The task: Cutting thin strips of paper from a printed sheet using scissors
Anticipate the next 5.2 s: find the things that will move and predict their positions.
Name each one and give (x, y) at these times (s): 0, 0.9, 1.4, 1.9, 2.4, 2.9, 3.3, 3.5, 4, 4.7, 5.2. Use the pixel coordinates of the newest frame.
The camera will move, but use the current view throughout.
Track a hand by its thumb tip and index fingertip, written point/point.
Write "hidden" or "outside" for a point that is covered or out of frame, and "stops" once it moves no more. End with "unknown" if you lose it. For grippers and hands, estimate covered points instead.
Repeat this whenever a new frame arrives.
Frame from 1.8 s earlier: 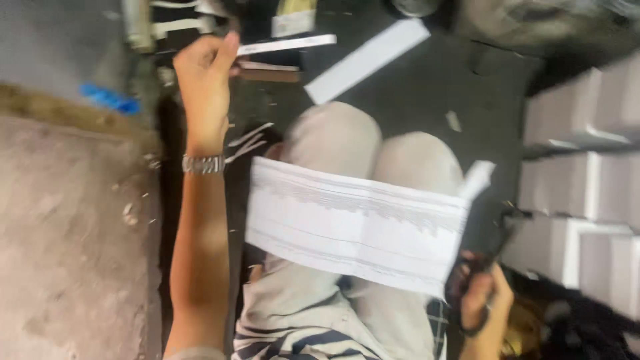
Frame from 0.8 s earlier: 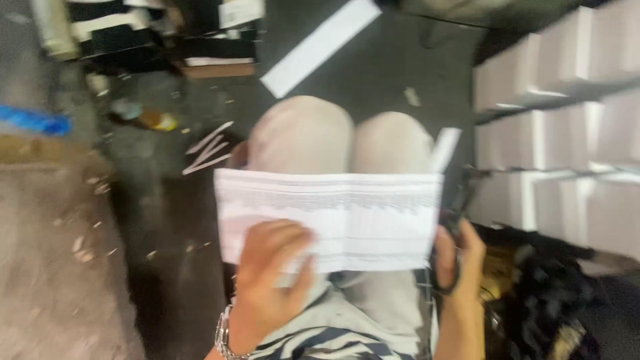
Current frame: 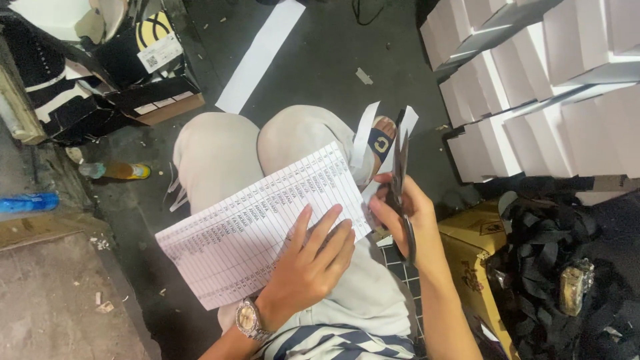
black scissors: (399, 195) (392, 259) (390, 256) (390, 256) (391, 256) (394, 257) (395, 257) (394, 257) (392, 252) (387, 245) (386, 243)
left hand: (350, 241)/(350, 240) (360, 233)/(361, 231) (362, 231)/(361, 230) (363, 231)/(362, 230) (363, 230)/(361, 229) (361, 230)/(361, 229) stops
right hand: (372, 202)/(375, 184) (380, 274)/(384, 267) (378, 270)/(380, 262) (382, 272)/(386, 267) (378, 272)/(386, 265) (379, 273)/(384, 266) (379, 275)/(384, 265) (376, 274)/(378, 258) (377, 270)/(379, 256) (373, 262)/(379, 256) (373, 264)/(377, 255)

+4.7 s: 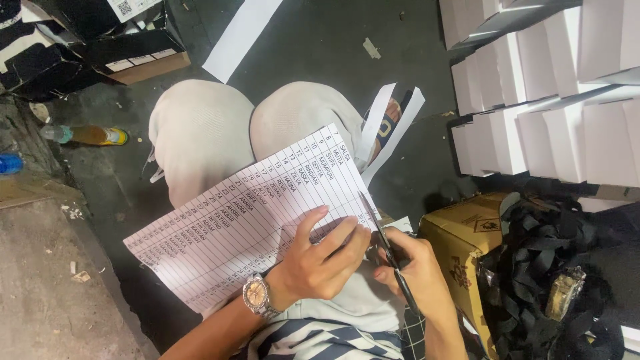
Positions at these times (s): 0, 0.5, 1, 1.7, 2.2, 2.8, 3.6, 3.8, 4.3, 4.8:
black scissors: (389, 250) (387, 248) (387, 245) (385, 243) (384, 240) (382, 237) (381, 234) (381, 233) (380, 230) (378, 227)
left hand: (360, 246)/(364, 236) (361, 243)/(365, 236) (359, 255)/(366, 241) (362, 252)/(368, 242) (366, 251)/(367, 243) (365, 249)/(362, 249) (361, 252)/(361, 250) stops
right hand: (374, 271)/(377, 259) (372, 272)/(376, 257) (373, 267)/(375, 256) (370, 265)/(371, 246) (367, 260)/(359, 227) (358, 251)/(368, 243) (357, 245)/(370, 241) (354, 243)/(376, 246) (359, 244)/(362, 234) (350, 235)/(365, 232)

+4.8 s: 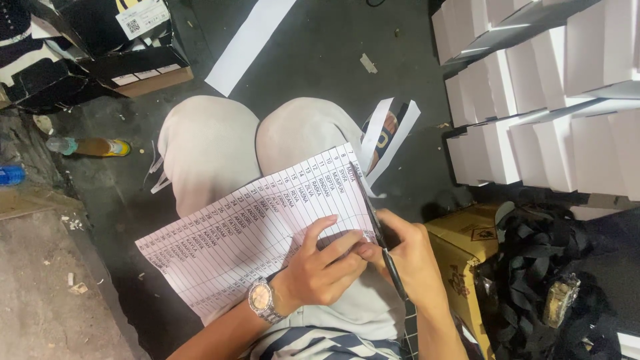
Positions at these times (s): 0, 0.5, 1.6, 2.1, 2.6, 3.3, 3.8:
black scissors: (379, 234) (379, 229) (378, 225) (378, 224) (377, 220) (379, 226) (379, 226)
left hand: (361, 257)/(360, 261) (361, 257)/(365, 255) (362, 256)/(366, 253) (362, 258)/(365, 255) (365, 258)/(365, 255) (360, 140)/(346, 143) (345, 154)/(350, 159)
right hand: (352, 242)/(366, 239) (354, 235)/(360, 229) (349, 232)/(361, 226) (349, 230)/(356, 219) (353, 226)/(361, 220) (345, 231)/(357, 224) (345, 235)/(363, 227)

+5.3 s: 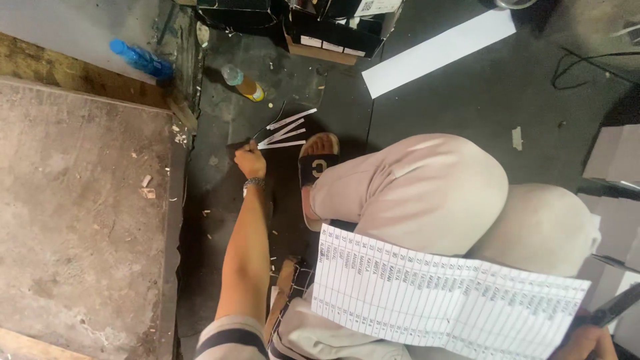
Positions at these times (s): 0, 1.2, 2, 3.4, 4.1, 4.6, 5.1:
printed paper sheet: hidden (452, 311) (461, 296) (457, 294) (465, 298) (454, 292) (454, 292)
left hand: (253, 142)/(256, 145) outside outside outside outside outside outside

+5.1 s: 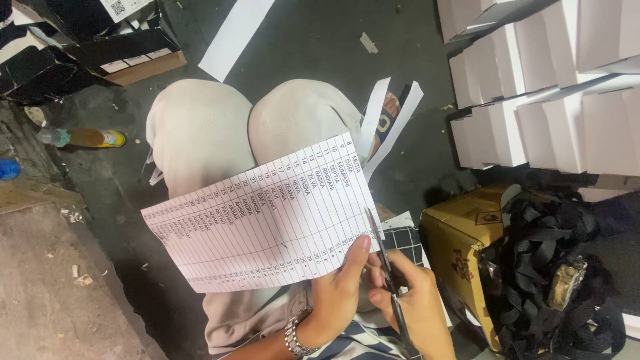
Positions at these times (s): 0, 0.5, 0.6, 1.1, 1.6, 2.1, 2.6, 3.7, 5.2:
printed paper sheet: (267, 217) (263, 214) (263, 219) (258, 220) (250, 222) stops
black scissors: (388, 272) (388, 268) (391, 263) (388, 258) (385, 252) (387, 248) (383, 239) (380, 232) (376, 218)
left hand: (368, 241)/(373, 259) (367, 280)/(368, 297) (365, 319)/(349, 336) (348, 201)/(330, 151) stops
right hand: (371, 293)/(378, 284) (364, 284)/(374, 273) (369, 283)/(378, 270) (369, 271)/(380, 264) (369, 267)/(371, 247) (368, 264)/(376, 253) (364, 259)/(376, 250) (357, 244)/(358, 222) (353, 233)/(358, 217)

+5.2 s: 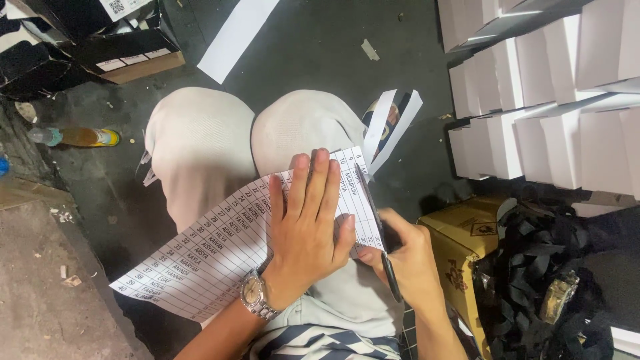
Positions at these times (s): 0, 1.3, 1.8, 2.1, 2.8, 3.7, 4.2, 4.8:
printed paper sheet: (255, 235) (254, 236) (254, 236) (253, 235) (256, 234) (275, 241) (300, 246) (284, 245)
black scissors: (381, 235) (379, 230) (380, 230) (379, 226) (378, 223) (379, 222) (396, 212) (394, 220)
thin paper strip: hidden hidden hidden hidden (366, 174) (305, 106) (133, 141) (86, 148)
left hand: (352, 215)/(336, 163) (352, 215)/(336, 164) (351, 215)/(337, 164) (350, 216)/(337, 164) (345, 217)/(327, 166) (258, 85)/(267, 94) (104, 162)/(111, 165) (56, 222)/(42, 206)
right hand: (359, 251)/(363, 232) (354, 245)/(363, 228) (350, 236)/(361, 222) (348, 233)/(363, 228) (347, 230)/(358, 217) (349, 234)/(358, 213) (373, 223)/(377, 215) (370, 226)/(378, 216)

